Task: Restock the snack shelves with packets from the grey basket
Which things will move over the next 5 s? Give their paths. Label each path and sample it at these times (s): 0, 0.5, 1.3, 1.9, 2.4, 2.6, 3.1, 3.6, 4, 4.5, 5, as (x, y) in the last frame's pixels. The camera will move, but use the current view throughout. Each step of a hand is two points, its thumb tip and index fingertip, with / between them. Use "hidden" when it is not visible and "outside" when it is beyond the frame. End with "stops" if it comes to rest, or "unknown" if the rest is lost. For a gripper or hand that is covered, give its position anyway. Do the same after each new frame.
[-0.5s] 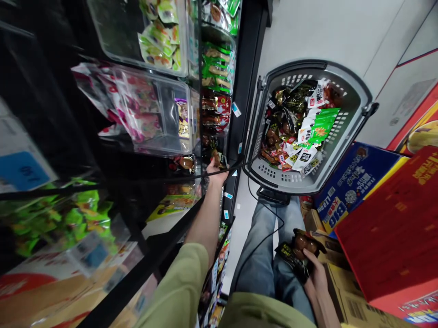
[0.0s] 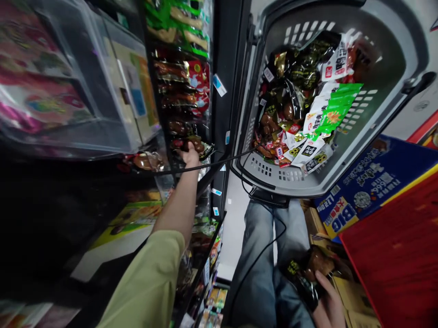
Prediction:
black and gold braised egg packet: (311, 271) (305, 263) (300, 245) (301, 253) (238, 242) (191, 180) (192, 141) (197, 137) (194, 137) (192, 135) (193, 146)
bunch of black and gold braised egg packets: hidden hidden hidden hidden hidden hidden hidden hidden (287, 104) (283, 126) (279, 149)
left hand: (191, 142)/(188, 141) (200, 145)/(191, 138) (316, 271)/(303, 228) (291, 270)/(298, 249) (252, 242)/(224, 202) (205, 174)/(163, 172) (192, 144)/(178, 143) (208, 152)/(205, 139) (215, 146)/(209, 134) (202, 145)/(201, 134) (212, 174)/(213, 169)
right hand: (313, 271)/(309, 266) (306, 259)/(305, 253) (294, 289)/(307, 244) (285, 277)/(304, 249) (278, 265)/(272, 248) (281, 248)/(275, 237) (290, 245)/(284, 232) (294, 192)/(293, 188) (277, 112)/(299, 84) (289, 123)/(295, 122) (284, 175)/(303, 146)

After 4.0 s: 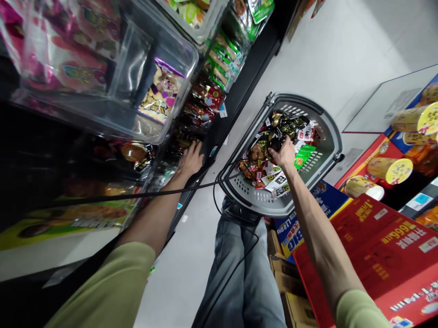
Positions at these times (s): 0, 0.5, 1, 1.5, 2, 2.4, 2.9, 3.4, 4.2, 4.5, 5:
black and gold braised egg packet: (186, 141) (183, 139) (183, 150) stops
bunch of black and gold braised egg packets: (275, 143) (271, 157) (274, 173) (275, 207) (267, 240) (263, 255) (261, 253) (268, 257) (271, 259) (272, 259) (274, 255)
left hand: (204, 155)/(200, 143) (189, 151)/(191, 140) (205, 180)/(206, 176) (269, 205)/(269, 192) (264, 247)/(279, 208) (258, 267)/(269, 217) (255, 269)/(267, 218) (264, 269)/(274, 222) (265, 272)/(281, 227) (267, 278)/(283, 227) (268, 275)/(276, 218)
right hand: (268, 146)/(284, 134) (276, 157)/(279, 156) (277, 190)/(287, 174) (278, 222)/(284, 206) (285, 236)/(274, 228) (296, 236)/(279, 250) (282, 250)/(279, 260) (291, 262)/(280, 261) (288, 264)/(276, 245) (290, 260)/(277, 245) (295, 257)/(285, 257)

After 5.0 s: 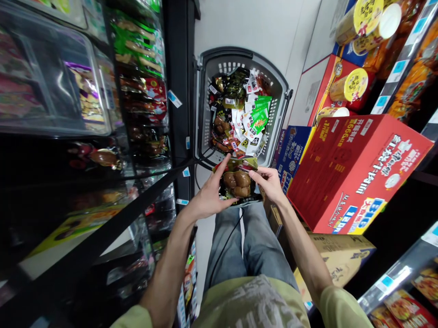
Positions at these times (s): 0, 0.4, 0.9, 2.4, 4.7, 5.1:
bunch of black and gold braised egg packets: (237, 180) (240, 173) (243, 167) (206, 142) hidden (150, 136)
left hand: (241, 197)/(229, 154) (242, 189)/(232, 153) (245, 186)/(234, 147) (207, 145)/(213, 140) unknown
right hand: (248, 172)/(250, 181) (251, 164)/(249, 161) (253, 159)/(252, 158) (229, 128)/(234, 128) (240, 141)/(243, 142) (231, 135)/(234, 134)

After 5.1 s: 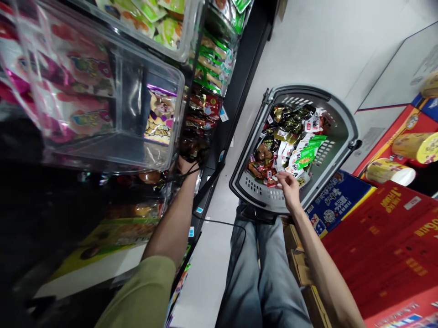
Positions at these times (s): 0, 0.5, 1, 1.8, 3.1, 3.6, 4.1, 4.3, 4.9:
black and gold braised egg packet: (264, 154) (262, 158) (265, 167) (246, 213) (253, 203) (259, 203) (258, 203) (256, 215) (241, 202)
black and gold braised egg packet with red label: hidden hidden hidden (291, 125) (301, 169) (301, 178) (295, 188) (264, 205) (246, 191)
left hand: (196, 158)/(182, 155) (215, 176)/(200, 168) (233, 194)/(230, 197) (247, 216)/(247, 211) (245, 198)/(251, 198) (243, 191)/(255, 191) (245, 192)/(260, 191) (260, 211)/(266, 200) (247, 201)/(248, 195)
right hand: (277, 176)/(278, 173) (256, 162)/(262, 158) (263, 170)/(267, 168) (284, 134)/(292, 116) (301, 164)/(305, 165) (302, 173)/(308, 175) (292, 185)/(295, 183) (266, 200)/(270, 198) (242, 203)/(245, 186)

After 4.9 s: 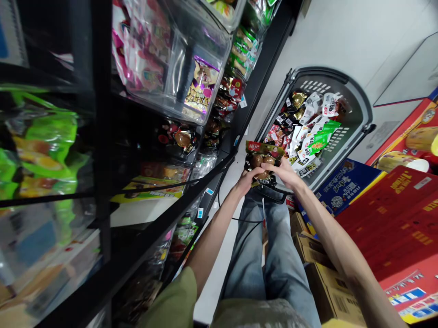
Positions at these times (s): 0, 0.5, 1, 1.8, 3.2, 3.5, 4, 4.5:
black and gold braised egg packet: (259, 169) (259, 168) (261, 175) hidden hidden (270, 162) (268, 155) (257, 151)
black and gold braised egg packet with red label: (264, 159) (265, 158) (268, 165) (319, 172) (279, 198) (291, 185) (270, 155) (256, 149)
right hand: (262, 164)/(264, 154) (271, 154)/(266, 153) (275, 159)/(270, 157) (333, 160)/(322, 158) (276, 187)/(275, 187) (293, 175)/(295, 176) (276, 148)/(276, 150) (259, 141)/(262, 145)

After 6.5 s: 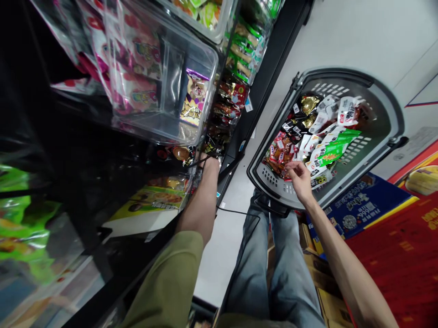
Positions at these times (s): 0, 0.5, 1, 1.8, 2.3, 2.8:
small dark egg packet: hidden hidden hidden (297, 136) (291, 153) (281, 165)
right hand: (286, 167)/(287, 166) (294, 165)/(294, 164) (290, 138)/(300, 122) (301, 144)/(297, 134) (300, 159)/(305, 164) (289, 183)/(288, 184)

